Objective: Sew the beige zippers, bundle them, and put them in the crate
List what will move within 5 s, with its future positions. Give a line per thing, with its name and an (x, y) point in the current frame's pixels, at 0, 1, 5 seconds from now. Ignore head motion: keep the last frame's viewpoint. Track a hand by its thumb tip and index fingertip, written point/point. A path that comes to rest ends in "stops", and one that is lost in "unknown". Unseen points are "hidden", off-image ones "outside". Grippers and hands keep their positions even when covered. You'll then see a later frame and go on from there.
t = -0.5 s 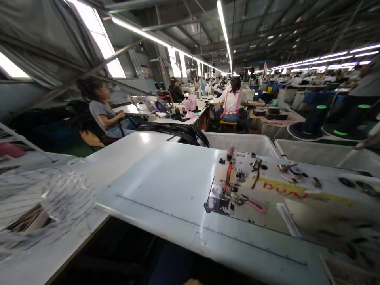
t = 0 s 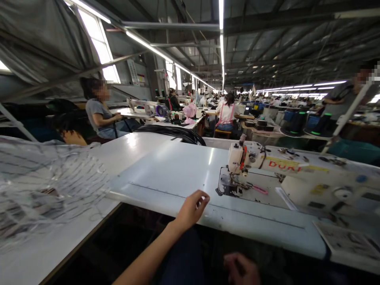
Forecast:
black sewing thread: hidden (217, 185) (199, 231)
left hand: (208, 198)/(210, 200) (206, 188)/(208, 188) unknown
right hand: (228, 252)/(226, 253) (228, 183)/(228, 184) (225, 182)/(227, 183)

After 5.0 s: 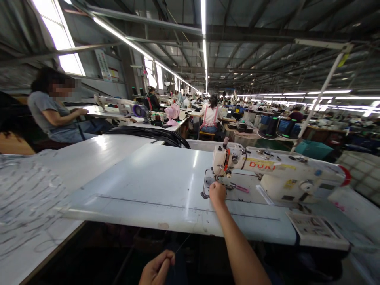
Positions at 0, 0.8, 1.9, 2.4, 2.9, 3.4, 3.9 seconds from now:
pink thread snips: (240, 188) (240, 188) (240, 188) (240, 188) (240, 188) (241, 192) (202, 206)
black sewing thread: (185, 241) hidden (184, 226) (152, 260) outside (165, 209) (190, 208)
right hand: (210, 185)/(212, 186) (217, 189)/(213, 196) (194, 231)/(189, 243) unknown

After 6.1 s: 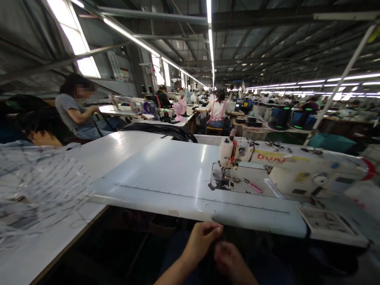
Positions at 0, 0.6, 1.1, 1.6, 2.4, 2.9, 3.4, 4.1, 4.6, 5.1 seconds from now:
pink thread snips: (254, 186) (254, 186) (254, 186) (254, 186) (254, 186) (254, 186) (254, 186) (254, 186) (252, 186) (250, 204)
black sewing thread: hidden hidden hidden (232, 187) hidden hidden hidden (215, 192) (233, 193) (249, 193)
left hand: (224, 230)/(225, 231) (258, 219)/(261, 219) (224, 179)/(224, 182) (228, 189)/(233, 189) (231, 178)/(232, 179) (224, 169)/(222, 171) (214, 194)/(213, 196) (217, 194)/(216, 195) (234, 196)/(232, 198) (251, 188)/(249, 191)

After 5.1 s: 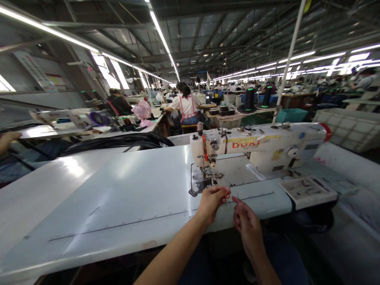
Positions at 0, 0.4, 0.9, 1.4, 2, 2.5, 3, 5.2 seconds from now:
pink thread snips: (237, 201) (235, 199) (245, 186) (247, 181) stops
black sewing thread: (232, 195) (235, 196) hidden hidden (213, 204) (199, 191) (205, 171) hidden
left hand: (232, 188)/(231, 191) (237, 192)/(237, 195) (236, 192)/(234, 194) (218, 186)/(217, 187) (213, 204)/(213, 209) (202, 187)/(203, 189) (196, 173)/(198, 175) (189, 192)/(192, 193)
right hand: (241, 204)/(233, 200) (240, 203)/(234, 208) (246, 190)/(242, 188) (211, 219)/(206, 207) (216, 207)/(213, 208) (200, 197)/(197, 198) (209, 171)/(211, 174) unknown

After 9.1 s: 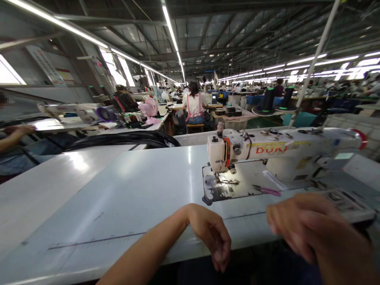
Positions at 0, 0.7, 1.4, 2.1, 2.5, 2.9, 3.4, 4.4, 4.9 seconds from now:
black sewing thread: hidden (210, 190) (211, 176) stops
left hand: (217, 257)/(221, 260) (210, 181)/(209, 185) (206, 176)/(208, 178) stops

